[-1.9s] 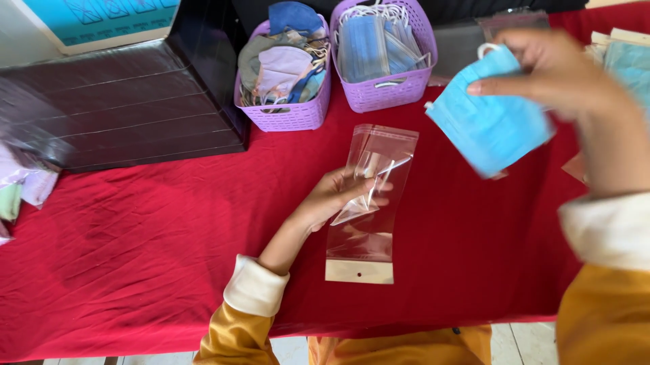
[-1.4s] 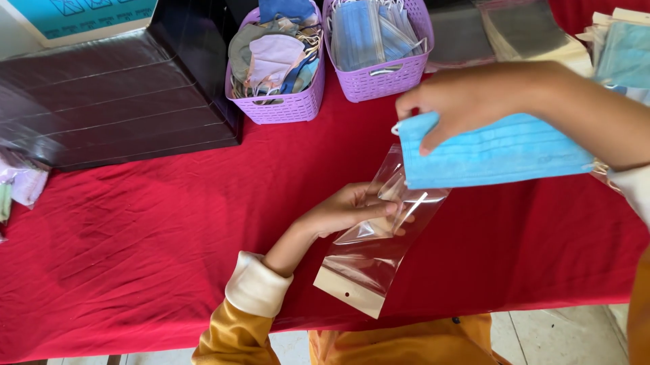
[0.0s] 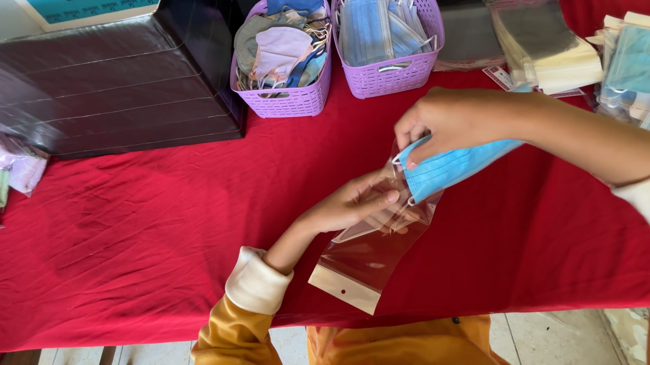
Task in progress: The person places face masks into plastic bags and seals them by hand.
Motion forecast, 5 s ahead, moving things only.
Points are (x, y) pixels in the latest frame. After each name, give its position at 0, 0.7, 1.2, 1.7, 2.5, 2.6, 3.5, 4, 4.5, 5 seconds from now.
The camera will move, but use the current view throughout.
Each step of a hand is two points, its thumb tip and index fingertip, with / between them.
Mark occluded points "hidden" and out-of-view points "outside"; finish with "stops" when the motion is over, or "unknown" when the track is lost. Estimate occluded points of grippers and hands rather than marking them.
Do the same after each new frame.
turquoise face mask: (462, 160) (474, 126) (454, 117) (452, 145) (418, 165) (410, 173) (387, 190) (382, 197) (374, 202) (371, 211)
clear plastic bag with header: (374, 233) (381, 231) (382, 219) (375, 222) (371, 219) (371, 220) (373, 211) (375, 208) (372, 202) (371, 212)
left hand: (400, 194)/(418, 174) (391, 177)/(404, 175) (381, 176)/(403, 177) (393, 192)/(413, 178) (388, 189)/(388, 197) (387, 186)/(387, 195) (375, 176)/(383, 182) (378, 175)/(385, 179) (371, 157)/(386, 162) (370, 168)/(386, 158)
right hand: (412, 167)/(408, 159) (399, 182)/(371, 155) (476, 68)/(501, 1) (461, 109)/(504, 117) (426, 132)/(419, 116) (417, 141)/(410, 121) (387, 153)/(383, 128) (390, 152)/(388, 143) (381, 176)/(377, 152) (380, 171)/(368, 161)

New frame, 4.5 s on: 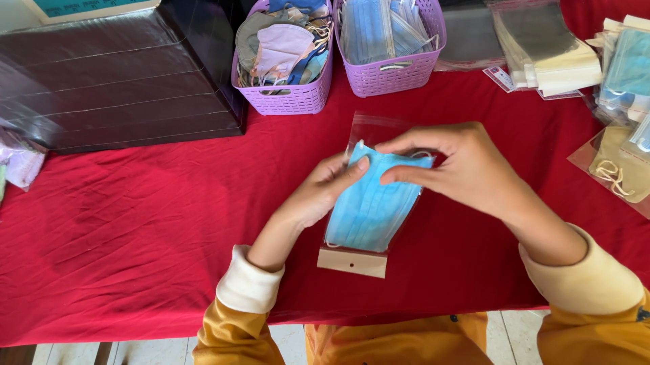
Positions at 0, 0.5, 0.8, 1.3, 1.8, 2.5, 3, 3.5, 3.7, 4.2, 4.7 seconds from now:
turquoise face mask: (374, 201) (370, 210) (384, 166) (369, 164) (378, 171) (560, 151) outside stops
clear plastic bag with header: (372, 201) (370, 211) (380, 170) (367, 166) (373, 175) (556, 152) outside stops
left hand: (370, 156)/(386, 162) (369, 167)/(385, 158) (339, 175)/(344, 158) (370, 167)/(350, 137) (367, 163)/(348, 134) (358, 156)/(347, 133) (361, 161)/(347, 133) (359, 151)/(347, 128) (364, 114)/(362, 88) (359, 42)/(351, 41) (352, 53)/(353, 52)
right hand: (380, 175)/(376, 152) (380, 170)/(368, 160) (410, 121)/(407, 107) (369, 159)/(363, 130) (376, 161)/(370, 144) unknown

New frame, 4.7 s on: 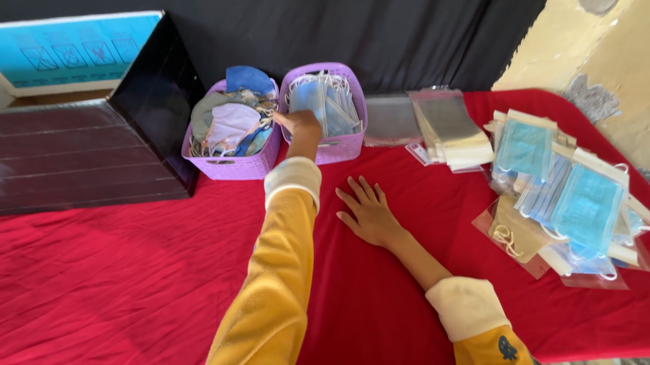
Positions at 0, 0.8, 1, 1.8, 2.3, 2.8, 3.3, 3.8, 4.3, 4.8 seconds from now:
pale blue face mask: (308, 101) (313, 109) (324, 108) (355, 254) (315, 279) stops
clear plastic bag with header: (451, 126) (451, 126) (451, 126) (451, 126) (465, 128) (351, 225) (346, 259) (323, 255) (323, 261) (313, 245)
left hand: (301, 128)/(303, 127) (325, 106)/(303, 104) (319, 94)/(291, 102) (335, 237)/(347, 220) (319, 245)/(315, 231) (337, 204)/(346, 201) (338, 253)/(337, 197) (326, 205)/(344, 209) (331, 222)/(340, 221) (305, 203)/(319, 199)
right hand: (337, 213)/(337, 194) (337, 214)/(336, 196) (337, 214)/(336, 196) (449, 163)/(457, 147) (473, 144)/(471, 151) (347, 264)/(337, 269) (328, 277)/(339, 272) (345, 206)/(345, 162) (351, 177)/(337, 183) (312, 259)/(309, 235)

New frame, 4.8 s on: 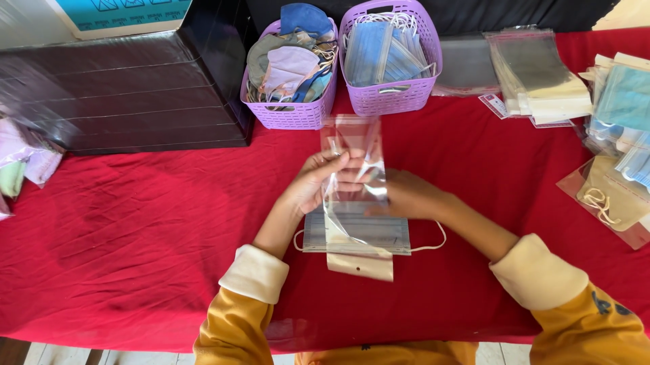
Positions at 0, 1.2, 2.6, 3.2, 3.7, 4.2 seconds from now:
pale blue face mask: (356, 229) (413, 142) (429, 167) (493, 142) (438, 189) (432, 181)
clear plastic bag with header: (356, 198) (363, 187) (370, 188) (333, 198) (329, 202) (335, 204)
left hand: (347, 156)/(362, 153) (365, 167)/(371, 162) (376, 171)/(379, 161) (379, 216)/(361, 198) (352, 190)/(350, 169) (361, 184)/(362, 178)
right hand: (353, 214)/(350, 190) (430, 146)/(441, 150) (423, 148)/(421, 125) (477, 112)/(479, 86) (409, 164)/(404, 152) (398, 158)/(390, 141)

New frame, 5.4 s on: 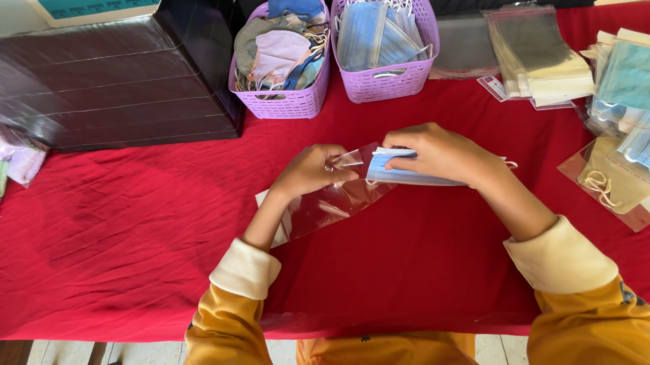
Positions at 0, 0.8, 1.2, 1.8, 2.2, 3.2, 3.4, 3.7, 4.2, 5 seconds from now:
pale blue face mask: (427, 170) (424, 180) (428, 190) (416, 166) (391, 105) (412, 149) (409, 153) (418, 139) (401, 138) (401, 143)
clear plastic bag with header: (327, 198) (324, 200) (325, 202) (324, 193) (321, 177) (340, 180) (343, 173) (356, 160) (351, 149) (366, 152)
left hand: (352, 179)/(354, 166) (363, 178)/(371, 176) (368, 186)/(375, 183) (361, 166)/(366, 167) (345, 141)/(353, 142) (364, 160)/(350, 169) (383, 150)/(355, 157) (394, 149)/(398, 121) (386, 134)/(370, 135) (401, 144)/(384, 146)
right hand: (394, 167)/(384, 151) (386, 171)/(381, 163) (387, 183)/(386, 165) (391, 150)/(388, 126) (434, 80)/(468, 27) (439, 116)/(438, 95) (435, 124)/(432, 103) (445, 109)/(448, 88) (432, 121)/(427, 114) (420, 125)/(420, 104)

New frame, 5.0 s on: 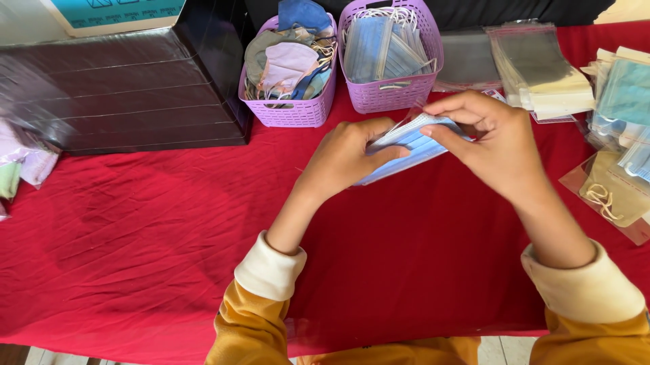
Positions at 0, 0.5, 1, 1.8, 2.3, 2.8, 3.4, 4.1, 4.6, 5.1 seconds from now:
pale blue face mask: (406, 149) (404, 146) (399, 143) (412, 157) (388, 144) (424, 166) outside outside stops
clear plastic bag with header: (372, 157) (379, 159) (383, 154) (401, 162) (385, 147) (422, 168) outside outside stops
pale blue face mask: (368, 49) (368, 49) (368, 49) (368, 49) (368, 49) (368, 49) (368, 49) (368, 49) (368, 49) (373, 20)
left hand: (406, 150)/(389, 152) (409, 152)/(393, 152) (410, 137)/(400, 139) (357, 160)/(356, 154) (393, 159)/(375, 130) (372, 142)/(371, 111) (372, 140)/(367, 117) (373, 98)/(373, 83) (405, 53)/(380, 73) (357, 39)/(363, 21)
right hand: (425, 132)/(425, 112) (438, 129)/(429, 95) (430, 119)/(426, 109) (449, 119)/(446, 109) (393, 148)/(392, 122) (448, 146)/(445, 134) outside (430, 136)/(426, 119) (444, 126)/(443, 112) (521, 94)/(527, 90)

